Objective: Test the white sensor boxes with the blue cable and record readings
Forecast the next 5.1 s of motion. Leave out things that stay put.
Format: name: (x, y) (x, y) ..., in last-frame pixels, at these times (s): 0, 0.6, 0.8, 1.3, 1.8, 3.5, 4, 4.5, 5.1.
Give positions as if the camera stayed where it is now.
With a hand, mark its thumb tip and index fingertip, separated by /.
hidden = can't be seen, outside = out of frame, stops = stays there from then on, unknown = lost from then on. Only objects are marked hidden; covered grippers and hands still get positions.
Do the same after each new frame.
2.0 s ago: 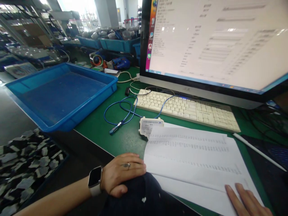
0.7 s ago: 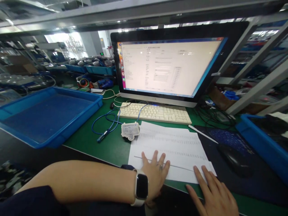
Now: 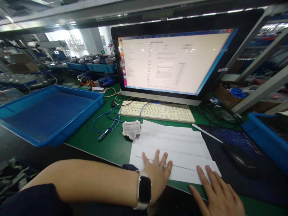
white paper sheets: (171, 150) (172, 151) (168, 150) (162, 148) (163, 150) (164, 148) (162, 147) (164, 149) (172, 149)
left hand: (169, 174)/(172, 162) (168, 173)/(170, 161) (165, 173)/(171, 163) (162, 172)/(172, 164) (182, 209)/(193, 164) (131, 165)/(143, 156) unknown
right hand: (195, 187)/(200, 167) (194, 186)/(200, 166) (193, 185)/(198, 165) (192, 185)/(200, 166) (199, 186)/(206, 168) (198, 184)/(206, 165) (165, 185)/(167, 160) (198, 184)/(203, 168) (235, 210)/(251, 198)

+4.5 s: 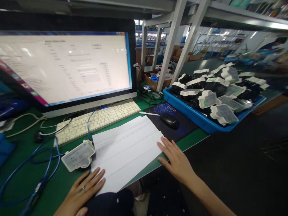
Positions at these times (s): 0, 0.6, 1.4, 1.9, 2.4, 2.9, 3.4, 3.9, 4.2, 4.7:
white paper sheets: (126, 151) (133, 147) (146, 145) (138, 145) (136, 148) (137, 149) (138, 143) (129, 146) stops
white sensor box: (79, 156) (79, 156) (79, 156) (79, 156) (79, 156) (79, 156) (79, 156) (81, 157) (83, 156) (92, 151)
left hand: (92, 209)/(106, 181) (130, 165)/(127, 149) (122, 153)/(119, 151) (140, 184)/(144, 165) (140, 185)/(143, 166) (147, 184)/(152, 177) (139, 174)/(144, 165) (84, 165)/(76, 148) (83, 168)/(73, 152) (95, 167)/(82, 145)
right hand: (158, 158)/(157, 143) (177, 158)/(178, 145) (158, 138)/(157, 120) (140, 157)/(130, 150) (123, 134)/(119, 130) (125, 131)/(118, 127) (125, 130)/(118, 126) (127, 120)/(126, 124) stops

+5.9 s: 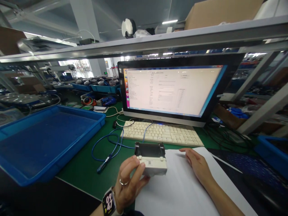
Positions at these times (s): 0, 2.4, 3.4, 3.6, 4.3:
white sensor box: (151, 159) (46, 130) stops
left hand: (145, 170)/(143, 165) (116, 173)/(115, 159) (109, 172)/(109, 160) (110, 172)/(109, 160) (115, 172)/(114, 159)

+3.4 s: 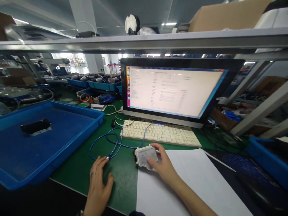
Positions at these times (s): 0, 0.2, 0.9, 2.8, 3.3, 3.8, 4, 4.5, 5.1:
blue cable with probe: (106, 160) (106, 160) (106, 160) (106, 160) (106, 160) (106, 160) (106, 160) (106, 160) (116, 149)
left hand: (110, 172)/(109, 160) (111, 172)/(110, 160) (116, 172)/(114, 158) (115, 179)/(117, 163) (115, 174)/(117, 162) (117, 172)/(117, 161) (117, 172)/(117, 161) (109, 164)/(101, 153) (121, 153)/(118, 150)

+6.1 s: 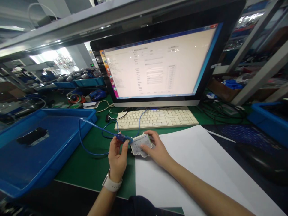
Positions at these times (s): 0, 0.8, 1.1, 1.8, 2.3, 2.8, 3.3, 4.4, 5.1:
blue cable with probe: (124, 139) (133, 140) (135, 142) (137, 145) (137, 145) (137, 145) (138, 145) (138, 145) (129, 143)
black computer mouse: (259, 160) (259, 160) (259, 160) (267, 163) (256, 160) (257, 161) (258, 161) hidden (261, 161)
left hand: (127, 143)/(120, 136) (132, 146)/(131, 137) (133, 148)/(135, 140) (134, 152)/(136, 144) (133, 151)/(136, 143) (133, 151)/(136, 143) (133, 150)/(136, 144) (133, 151)/(137, 143) (125, 153)/(124, 141)
right hand: (142, 146)/(145, 135) (147, 141)/(145, 135) (146, 141)/(144, 135) (260, 161)/(259, 149) (251, 162)/(244, 147) (252, 164)/(245, 150) (253, 164)/(245, 149) unknown

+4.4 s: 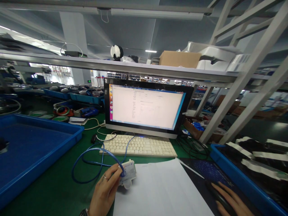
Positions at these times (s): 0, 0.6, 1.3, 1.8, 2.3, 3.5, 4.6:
blue cable with probe: (123, 173) (115, 169) (90, 185) stops
white pen: (192, 169) (192, 169) (186, 166) (210, 162) (173, 169) (163, 167) (163, 165)
left hand: (117, 179)/(123, 170) (110, 179)/(112, 165) (116, 202)/(121, 183) outside outside outside/(159, 189) outside/(159, 190)

